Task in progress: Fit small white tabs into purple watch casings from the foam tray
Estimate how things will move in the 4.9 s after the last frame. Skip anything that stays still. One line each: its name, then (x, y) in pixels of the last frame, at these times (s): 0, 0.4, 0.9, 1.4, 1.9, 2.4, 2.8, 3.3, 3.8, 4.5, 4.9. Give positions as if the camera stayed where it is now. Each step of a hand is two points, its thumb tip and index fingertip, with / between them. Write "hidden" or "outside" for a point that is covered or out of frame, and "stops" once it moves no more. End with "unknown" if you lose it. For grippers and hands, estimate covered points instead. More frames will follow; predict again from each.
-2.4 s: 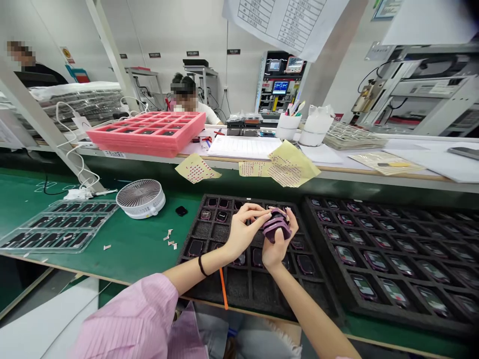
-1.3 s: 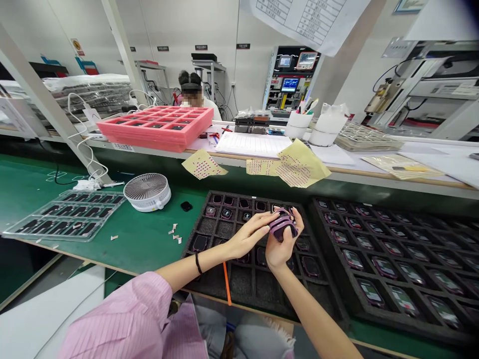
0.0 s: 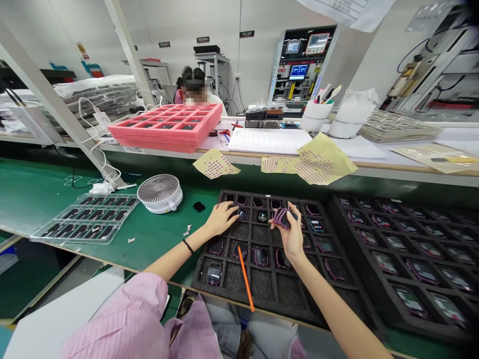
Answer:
stack of purple watch casings: (283, 216) (288, 216) (301, 213) (304, 212) (303, 214) (302, 213) (302, 213) (300, 215) (295, 216) (282, 220) (279, 221)
left hand: (238, 216)/(238, 208) (240, 222)/(241, 215) (243, 221)/(243, 217) (268, 222)/(266, 210) (267, 220)/(266, 212) (271, 221)/(270, 212) (280, 227)/(280, 218) (281, 225)/(281, 216) (215, 217)/(217, 217) (193, 233)/(195, 236) (260, 218)/(260, 215)
right hand: (288, 212)/(289, 204) (295, 211)/(295, 202) (308, 208)/(307, 200) (314, 207)/(312, 200) (312, 208)/(310, 201) (312, 207)/(310, 201) (311, 207)/(309, 202) (309, 208)/(308, 203) (303, 210)/(302, 204) (288, 213)/(284, 206) (286, 215)/(283, 203)

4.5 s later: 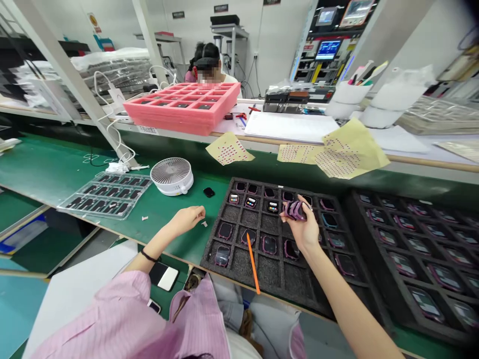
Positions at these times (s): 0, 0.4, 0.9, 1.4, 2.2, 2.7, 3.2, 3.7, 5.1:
stack of purple watch casings: (295, 210) (292, 211) (300, 209) (307, 210) (300, 210) (288, 213) (281, 215) (275, 228) (278, 213)
left hand: (203, 215)/(204, 218) (273, 206)/(272, 203) (299, 202)/(298, 197) (304, 204)/(303, 199) (290, 205)/(304, 204) (208, 219)/(207, 216) (208, 224)/(204, 225) (273, 228)/(272, 230) (278, 229)/(284, 207)
right hand: (303, 203)/(299, 196) (300, 205)/(298, 193) (304, 203)/(307, 191) (309, 206)/(316, 192) (303, 209)/(316, 195) (290, 208)/(295, 196) (285, 208)/(282, 195) (273, 215)/(261, 216) (273, 213)/(273, 199)

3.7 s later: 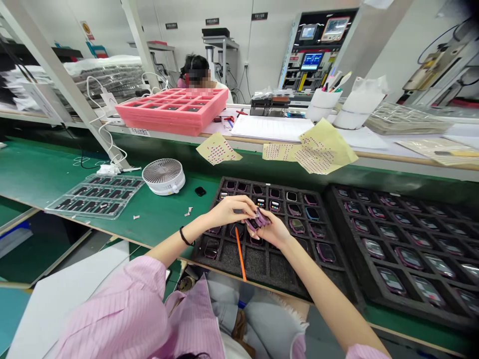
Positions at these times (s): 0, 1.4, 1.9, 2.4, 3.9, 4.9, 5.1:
stack of purple watch casings: (258, 219) (263, 206) (265, 206) (266, 209) (274, 202) (269, 203) (264, 209)
purple watch casing: hidden hidden hidden hidden (253, 199) (228, 196) (224, 205)
left hand: (255, 218)/(255, 220) (262, 221)/(267, 200) (265, 214)/(273, 197) (271, 220)/(277, 201) (257, 195)/(260, 190) (232, 197)/(235, 193) (226, 209)/(232, 202)
right hand: (257, 208)/(247, 209) (258, 207)/(259, 194) (263, 203)/(266, 191) (264, 210)/(263, 205) (269, 202)/(270, 198) (263, 206)/(263, 202) (257, 211)/(257, 206)

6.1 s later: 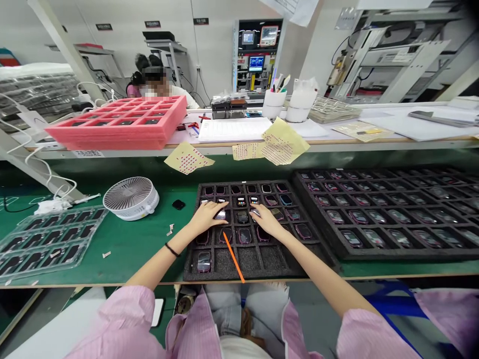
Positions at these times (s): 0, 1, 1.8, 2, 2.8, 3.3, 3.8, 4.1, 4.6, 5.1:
small stack of purple watch casings: hidden (277, 215) (275, 213) (275, 213) (272, 214) (245, 224) (244, 229) (242, 230) (237, 246) (230, 243)
small white tab: hidden hidden (172, 228) (173, 223) (191, 213) (234, 221) (234, 225) (232, 227) hidden hidden
small white tab: hidden hidden hidden (165, 234) (165, 234) (165, 234) (165, 234) (165, 234) (165, 234) (181, 230)
left hand: (229, 224)/(228, 204) (177, 221)/(178, 219) (179, 229)/(172, 230) (179, 222)/(173, 223) (193, 214)/(193, 212) (235, 219)/(231, 224) (233, 224)/(231, 230) (232, 226)/(229, 233) (233, 250)/(231, 240) (173, 233)/(169, 233)
right hand: (249, 211)/(247, 207) (273, 210)/(281, 216) (271, 208)/(271, 208) (273, 206)/(270, 207) (268, 207)/(268, 208) (251, 217)/(245, 209) (250, 226)/(245, 215) (246, 228)/(242, 219) (240, 241)/(232, 232) (230, 236)/(229, 224)

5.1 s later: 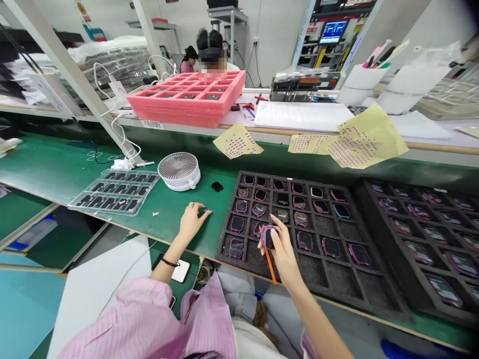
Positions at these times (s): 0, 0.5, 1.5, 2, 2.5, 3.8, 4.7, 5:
small stack of purple watch casings: (269, 237) (272, 231) (296, 231) (291, 229) (282, 236) (312, 215) (317, 213) (315, 203)
small white tab: (224, 211) (238, 211) hidden hidden hidden hidden hidden hidden
left hand: (210, 210)/(206, 208) (232, 209)/(234, 213) (281, 237)/(289, 221) (281, 240)/(293, 215) (286, 245)/(294, 225) (239, 210)/(247, 207) stops
right hand: (272, 231)/(270, 217) (278, 224)/(276, 212) (302, 230)/(303, 213) (290, 224)/(307, 205) (288, 239)/(279, 224) (307, 216)/(305, 209) (311, 212)/(311, 208) (310, 202)/(310, 200)

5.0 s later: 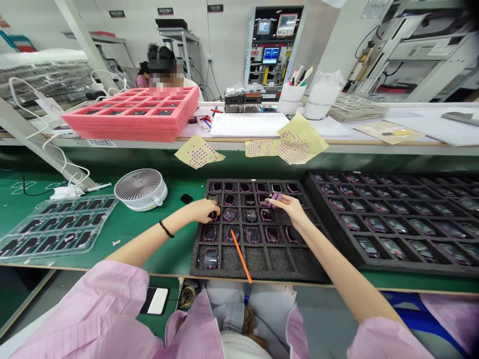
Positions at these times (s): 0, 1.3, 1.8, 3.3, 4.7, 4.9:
small stack of purple watch casings: (274, 200) (277, 200) (279, 202) (289, 214) hidden hidden
orange plastic stick: (241, 255) (241, 255) (241, 255) (244, 260) (218, 222) (216, 219)
left hand: (211, 219)/(218, 216) (211, 218)/(218, 215) (211, 217)/(218, 216) (240, 249)/(247, 248) (222, 225)/(228, 218) (221, 222)/(227, 214)
right hand: (269, 200)/(270, 198) (273, 201)/(272, 199) (274, 202)/(273, 200) (285, 206)/(286, 213) (261, 222)/(254, 217) (253, 224)/(247, 217)

